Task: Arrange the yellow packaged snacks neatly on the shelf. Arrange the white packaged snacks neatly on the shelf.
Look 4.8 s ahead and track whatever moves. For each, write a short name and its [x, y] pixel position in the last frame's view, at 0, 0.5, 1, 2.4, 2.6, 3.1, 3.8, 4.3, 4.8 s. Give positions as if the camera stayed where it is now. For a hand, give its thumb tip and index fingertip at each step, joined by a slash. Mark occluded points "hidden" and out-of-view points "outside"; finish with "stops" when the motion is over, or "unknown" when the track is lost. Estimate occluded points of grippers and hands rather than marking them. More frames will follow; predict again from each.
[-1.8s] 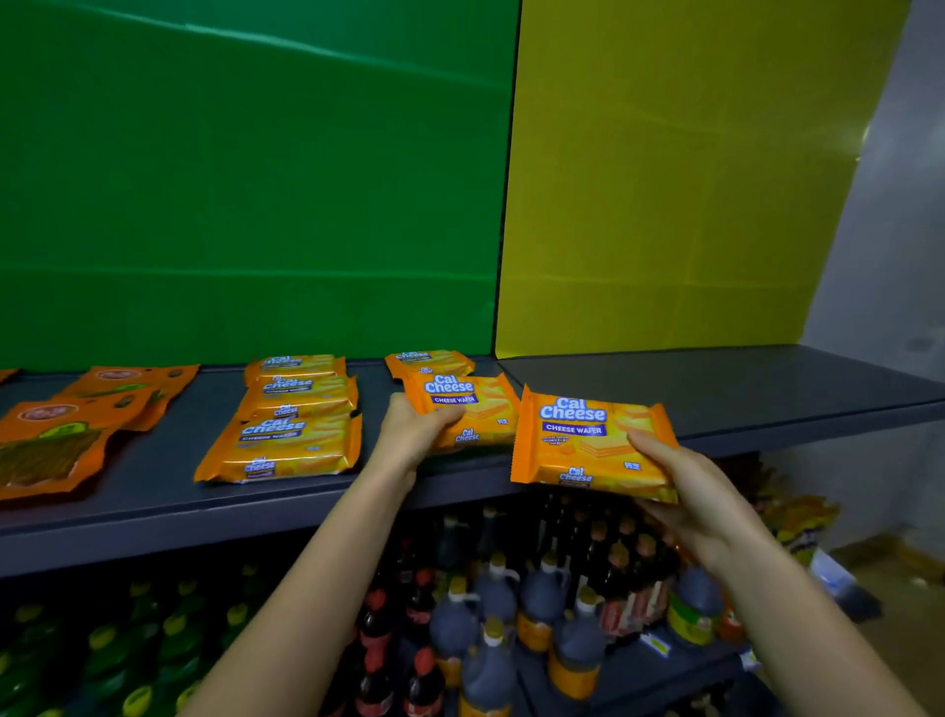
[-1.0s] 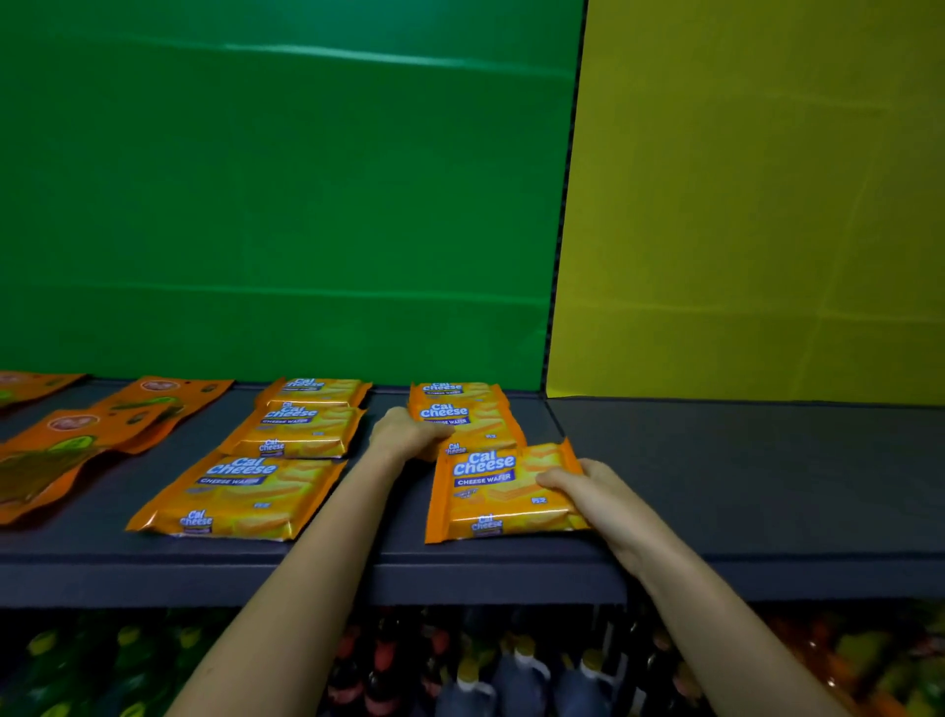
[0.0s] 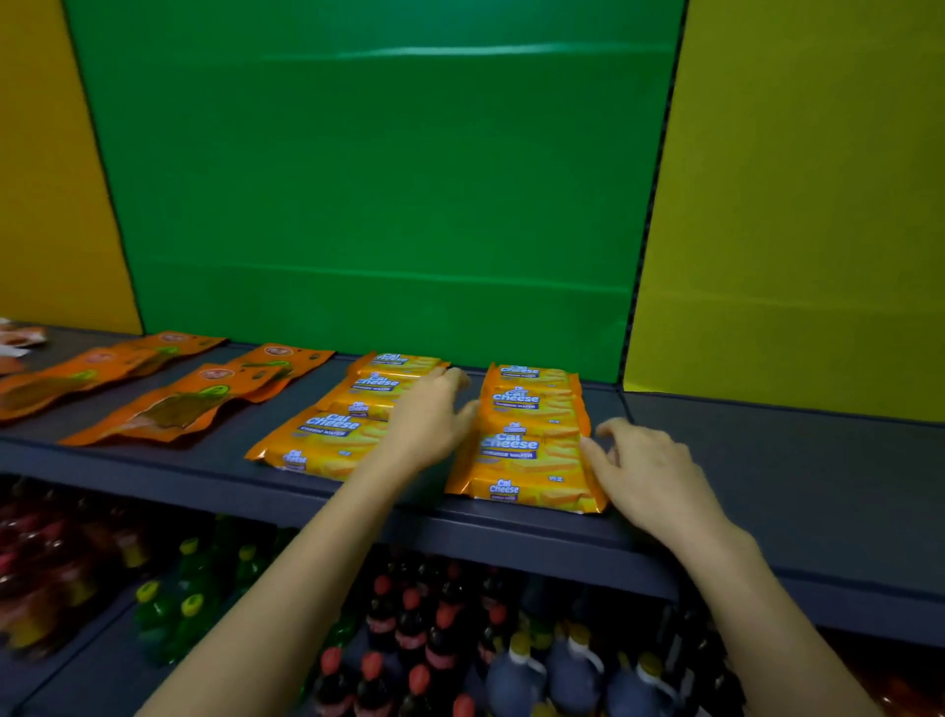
left hand: [477, 398]/[463, 383] outside outside outside outside outside outside outside outside
right hand: [581, 430]/[598, 427] [227, 456]/[229, 425] outside outside outside outside outside outside outside

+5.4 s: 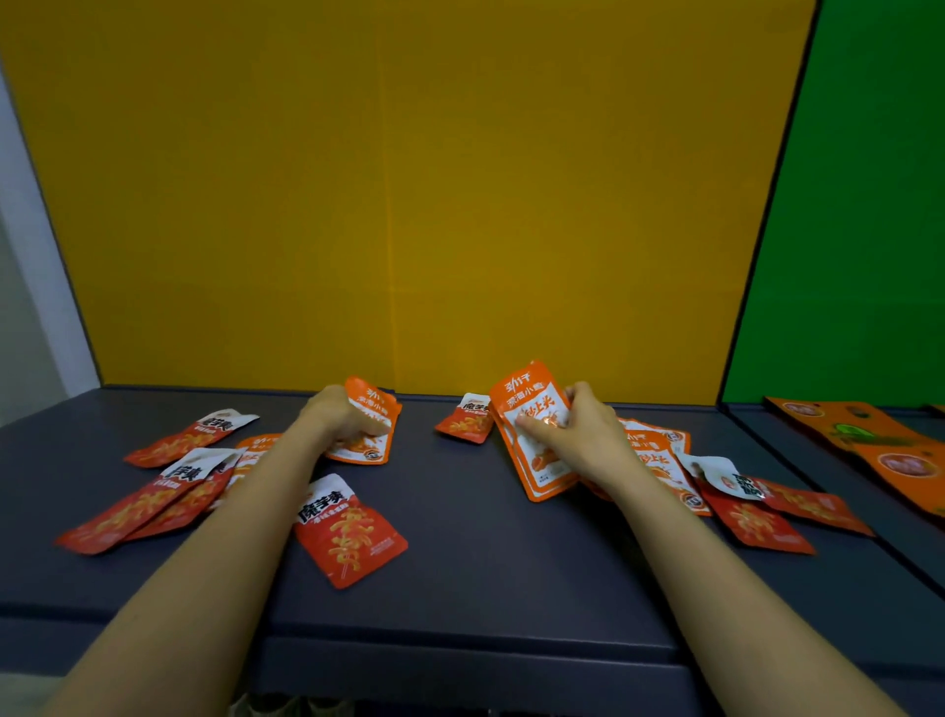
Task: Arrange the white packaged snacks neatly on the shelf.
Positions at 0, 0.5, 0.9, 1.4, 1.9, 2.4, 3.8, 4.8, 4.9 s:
white and orange snack sachet: [524, 441] [567, 418] [896, 601] outside hidden outside outside outside outside
white and orange snack sachet: [539, 426] [610, 414] outside hidden hidden hidden outside outside outside
white and orange snack sachet: [363, 424] [349, 350] [619, 475] outside outside outside outside outside outside
white and orange snack sachet: [372, 421] [373, 350] [660, 488] outside hidden outside hidden hidden hidden
white and orange snack sachet: [381, 415] [400, 347] [668, 464] outside outside outside hidden hidden hidden
left hand: [391, 427]/[358, 418] [387, 342]/[380, 334] [664, 462]/[669, 453] outside unknown
right hand: [515, 412]/[553, 396] [590, 388]/[591, 391] outside unknown

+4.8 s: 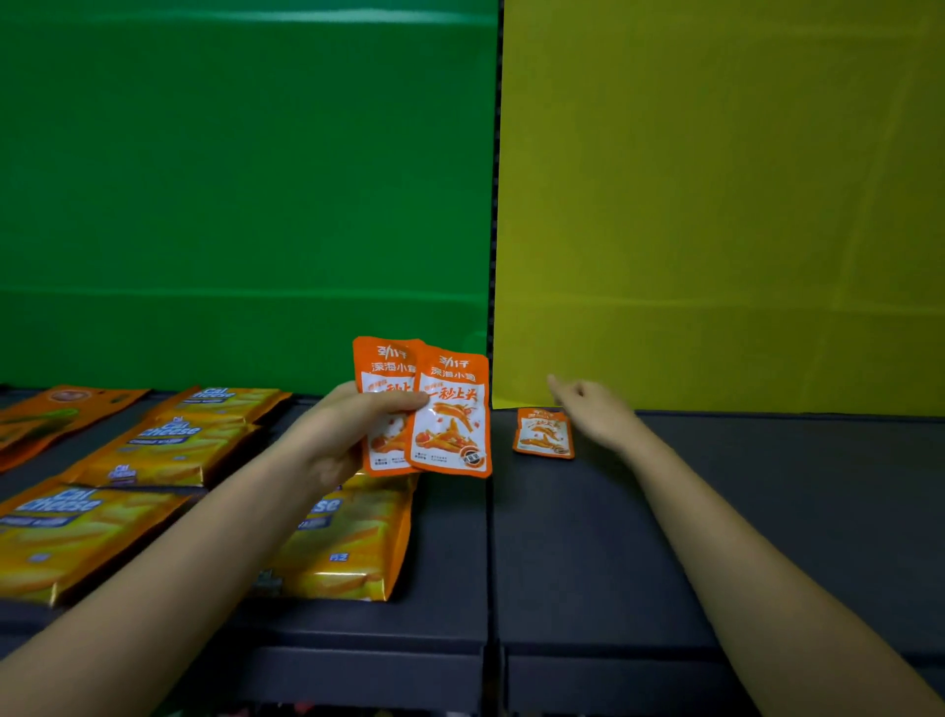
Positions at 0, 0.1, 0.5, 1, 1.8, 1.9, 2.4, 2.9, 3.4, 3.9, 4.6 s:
white and orange snack sachet: [450, 412] [472, 416] [576, 441] [553, 484] [536, 472] stops
white and orange snack sachet: [387, 404] [408, 407] [457, 409] [450, 440] [594, 539] [580, 553] [578, 571] [589, 578] stops
white and orange snack sachet: hidden hidden [479, 412] [479, 439] [461, 456] [449, 467] [463, 478] [594, 485] [594, 481] [656, 483] [713, 487]
white and orange snack sachet: hidden hidden [493, 406] [493, 432] [499, 447] [487, 456] [509, 474] [645, 472] [664, 442] [656, 436] [702, 435]
left hand: [430, 404]/[434, 398] [451, 407]/[455, 399] [482, 397]/[484, 396] [477, 429]/[477, 426] [493, 447]/[496, 444] [483, 459]/[482, 459] [498, 468]/[499, 467] [627, 477]/[632, 476] [605, 465]/[606, 457] [670, 461]/[648, 491] [712, 467]/[682, 495]
right hand: [546, 373]/[555, 417] [537, 361]/[529, 408] [570, 427]/[578, 438] [555, 457]/[593, 486] [597, 476]/[600, 517] [582, 489]/[601, 534] [583, 507]/[612, 530] [640, 439]/[630, 476] [681, 424]/[692, 444] [680, 411]/[694, 425] [806, 434]/[804, 449]

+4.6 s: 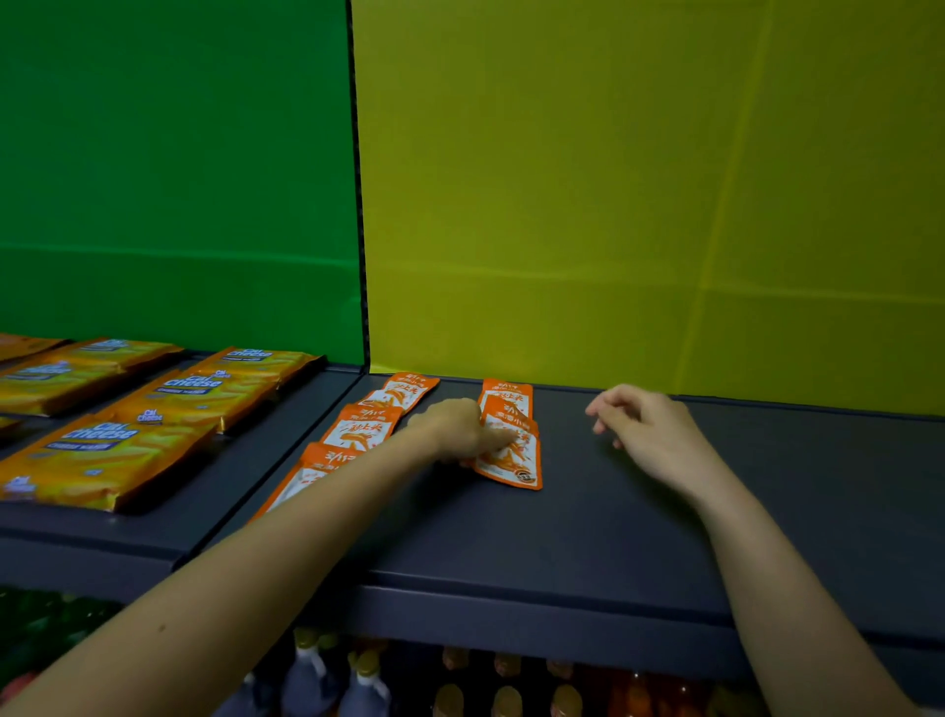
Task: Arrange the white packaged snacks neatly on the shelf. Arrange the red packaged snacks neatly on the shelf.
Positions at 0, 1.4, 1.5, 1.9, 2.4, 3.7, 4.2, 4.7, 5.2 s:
right hand: [595, 400]/[584, 414] outside outside outside outside outside outside outside outside

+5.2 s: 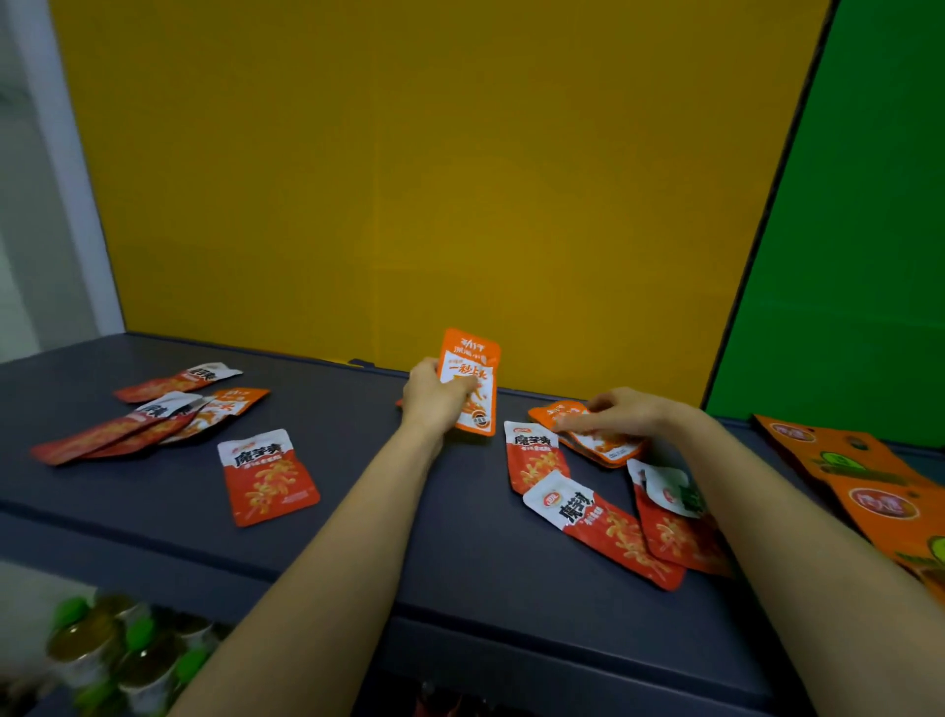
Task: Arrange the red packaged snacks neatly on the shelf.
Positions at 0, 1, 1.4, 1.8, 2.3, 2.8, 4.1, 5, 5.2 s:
white and orange snack sachet: [470, 381] [162, 402] [219, 400] [241, 400] [230, 379] [213, 303] outside hidden hidden
white and orange snack sachet: [591, 432] [401, 369] [366, 417] [365, 430] [368, 424] [445, 422] hidden hidden hidden
white and orange snack sachet: [598, 446] [313, 374] [274, 420] [275, 431] [283, 417] [363, 404] hidden hidden hidden
white and orange snack sachet: [219, 409] [219, 409] [219, 409] [238, 419] [191, 428] [216, 345] hidden hidden hidden
left hand: [474, 377]/[459, 370] [180, 391]/[173, 389] [228, 389]/[219, 392] [250, 390]/[232, 375] [246, 377]/[235, 374] [233, 294]/[218, 298] unknown
right hand: [555, 417]/[581, 425] [365, 357]/[376, 347] [332, 400]/[344, 391] [333, 406]/[348, 397] [339, 400]/[356, 390] [418, 384]/[438, 381] unknown

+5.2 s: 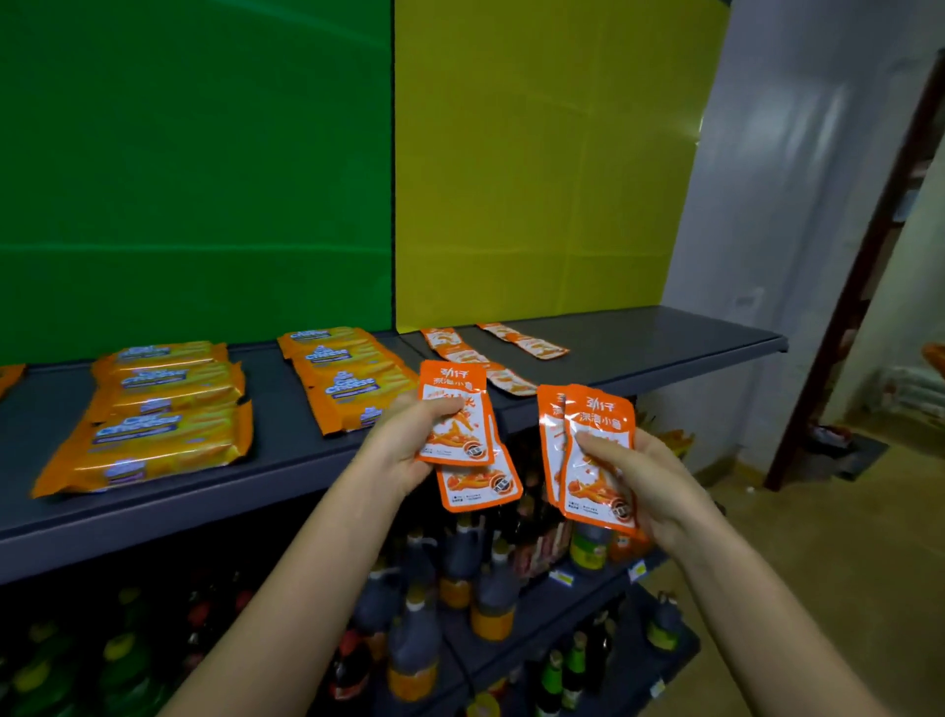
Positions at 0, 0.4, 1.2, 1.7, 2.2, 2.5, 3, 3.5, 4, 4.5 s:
white and orange snack sachet: [455, 412] [541, 384] [480, 301] [527, 299] [543, 286] [523, 290] [533, 298] [589, 303] [586, 317] [567, 333]
white and orange snack sachet: [598, 457] [598, 405] [510, 306] [550, 304] [559, 283] [545, 324] [544, 325] [562, 319] [583, 312] [583, 312]
white and orange snack sachet: [552, 444] [573, 393] [564, 365] [576, 366] stops
white and orange snack sachet: [480, 469] [565, 445] [506, 340] [552, 333] [557, 313] [536, 313] [546, 321] [610, 329] [612, 356] [613, 352]
left hand: [468, 405]/[467, 400] [554, 362]/[561, 363] [497, 291]/[496, 289] [540, 292]/[543, 291] [543, 289]/[547, 285] [521, 295]/[527, 293] [535, 301]/[535, 299] [597, 312]/[603, 303] [609, 341]/[579, 337] [601, 327]/[576, 322]
right hand: [572, 434]/[572, 431] [583, 384]/[582, 378] [553, 351]/[563, 351] [578, 294]/[566, 318] [555, 274]/[561, 280] [551, 313]/[549, 320] [554, 315]/[559, 318] [575, 293]/[580, 302] [579, 306]/[590, 313] [568, 320]/[568, 323]

